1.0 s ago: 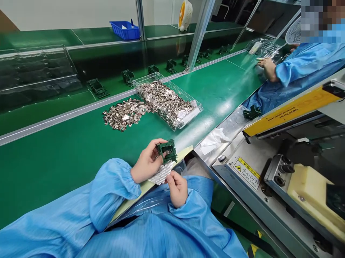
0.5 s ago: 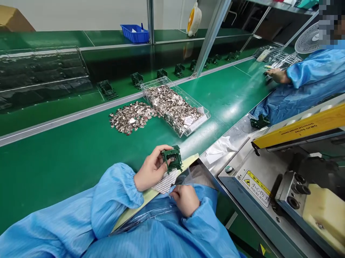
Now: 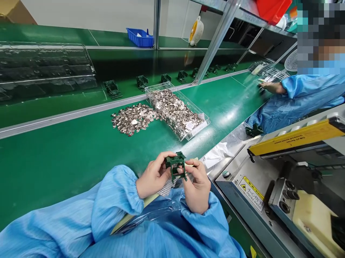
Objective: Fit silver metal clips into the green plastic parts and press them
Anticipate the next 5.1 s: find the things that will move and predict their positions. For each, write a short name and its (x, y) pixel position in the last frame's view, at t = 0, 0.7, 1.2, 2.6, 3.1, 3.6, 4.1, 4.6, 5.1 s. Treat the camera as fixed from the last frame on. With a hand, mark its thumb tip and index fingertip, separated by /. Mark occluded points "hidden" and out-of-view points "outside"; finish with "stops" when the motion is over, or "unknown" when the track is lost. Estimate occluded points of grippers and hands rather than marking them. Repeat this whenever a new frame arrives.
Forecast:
green plastic part: (176, 166) (177, 174) outside hidden hidden hidden hidden hidden hidden
green plastic part: (337, 230) (337, 230) (337, 230) (224, 184) (154, 102) (93, 93) stops
green plastic part: hidden hidden hidden hidden outside outside outside outside (82, 145)
silver metal clip: hidden hidden hidden hidden hidden hidden hidden (147, 125) (154, 132)
left hand: (174, 169)/(175, 157) (176, 173)/(179, 159) (339, 249)/outside (225, 196)/(231, 189) (143, 109)/(145, 92) (64, 92)/(43, 80) outside outside (87, 165)/(61, 146)
right hand: (182, 170)/(180, 168) (183, 183)/(193, 160) outside unknown

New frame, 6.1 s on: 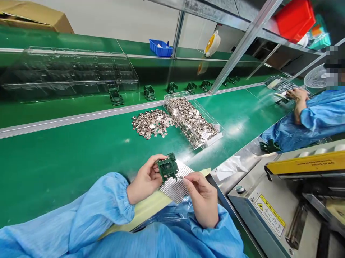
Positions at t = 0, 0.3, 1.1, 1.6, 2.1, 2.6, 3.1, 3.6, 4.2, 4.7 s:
green plastic part: (168, 167) (167, 171) (166, 175) (167, 178) (173, 191) (193, 169) (198, 178) (196, 175) (193, 173) (196, 175)
white sheet of small adhesive pads: (177, 183) (177, 183) (177, 183) (177, 183) (177, 183) (186, 196) (182, 199) stops
silver metal clip: (181, 178) (172, 176) hidden hidden hidden hidden hidden hidden hidden hidden
left hand: (169, 180)/(167, 160) (167, 181)/(168, 163) (165, 176)/(167, 166) (164, 180)/(167, 168) (169, 192)/(173, 179) (192, 174)/(192, 161) (195, 180)/(197, 169) (196, 176)/(196, 166) (191, 174)/(192, 163) (188, 177)/(195, 166)
right hand: (185, 178)/(183, 180) (174, 177)/(173, 178) (170, 175)/(172, 177) (169, 179)/(172, 181) (174, 191)/(178, 194) (191, 196)/(184, 195) (182, 201)/(175, 207) (176, 201)/(178, 209) (202, 183)/(201, 182) (195, 175)/(196, 179)

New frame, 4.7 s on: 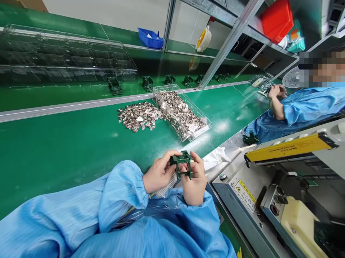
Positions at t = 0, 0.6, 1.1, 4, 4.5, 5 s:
green plastic part: hidden outside outside (88, 88) stops
green plastic part: (182, 164) (197, 187) outside hidden hidden hidden
green plastic part: hidden hidden hidden outside (34, 110) (118, 162)
left hand: (174, 166)/(181, 156) (189, 188)/(199, 168) outside outside (36, 113)/(17, 105) (118, 185)/(99, 152)
right hand: (181, 164)/(182, 168) (195, 207)/(212, 181) outside unknown

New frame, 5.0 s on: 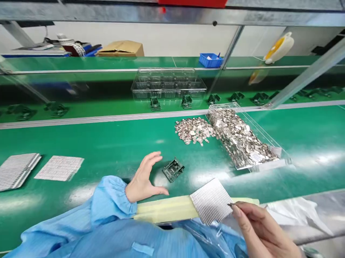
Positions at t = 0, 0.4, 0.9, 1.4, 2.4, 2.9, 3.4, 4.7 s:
green plastic part: (173, 170) (176, 172) (194, 187) (195, 193) (200, 209) (229, 193) (233, 193) (236, 201)
white sheet of small adhesive pads: (212, 201) (212, 201) (212, 201) (212, 201) (212, 201) (224, 219) (217, 215) (229, 216)
silver metal clip: hidden (212, 203) (200, 194) hidden hidden hidden hidden hidden
left hand: (169, 191)/(162, 156) (181, 184)/(184, 160) (199, 201)/(196, 179) (192, 198)/(196, 182) (196, 207)/(200, 194) (229, 199)/(225, 182) (228, 195)/(232, 182) (226, 200)/(235, 189)

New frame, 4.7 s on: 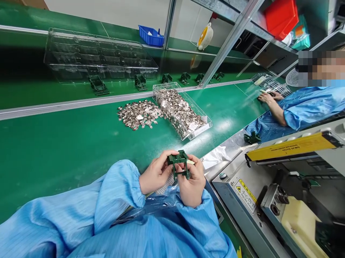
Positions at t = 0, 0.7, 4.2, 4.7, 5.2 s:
green plastic part: (178, 164) (225, 213) hidden hidden hidden
green plastic part: hidden hidden outside (62, 125) (109, 145)
silver metal clip: hidden hidden hidden (152, 139) (168, 154)
left hand: (172, 166)/(178, 155) (210, 207)/(229, 186) outside (64, 126)/(58, 129) (116, 159)/(98, 133)
right hand: (179, 165)/(179, 167) (232, 249)/(243, 205) unknown

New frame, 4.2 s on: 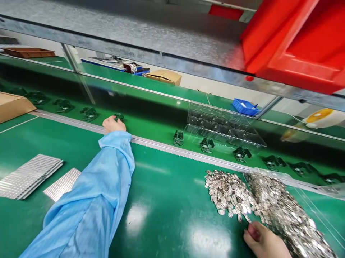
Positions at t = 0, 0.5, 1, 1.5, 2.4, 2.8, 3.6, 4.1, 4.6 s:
green plastic part: (119, 118) (174, 178) (199, 229) outside outside outside outside outside outside
left hand: (121, 121)/(117, 117) (175, 181)/(170, 180) (196, 253)/(196, 208) outside outside outside outside outside outside

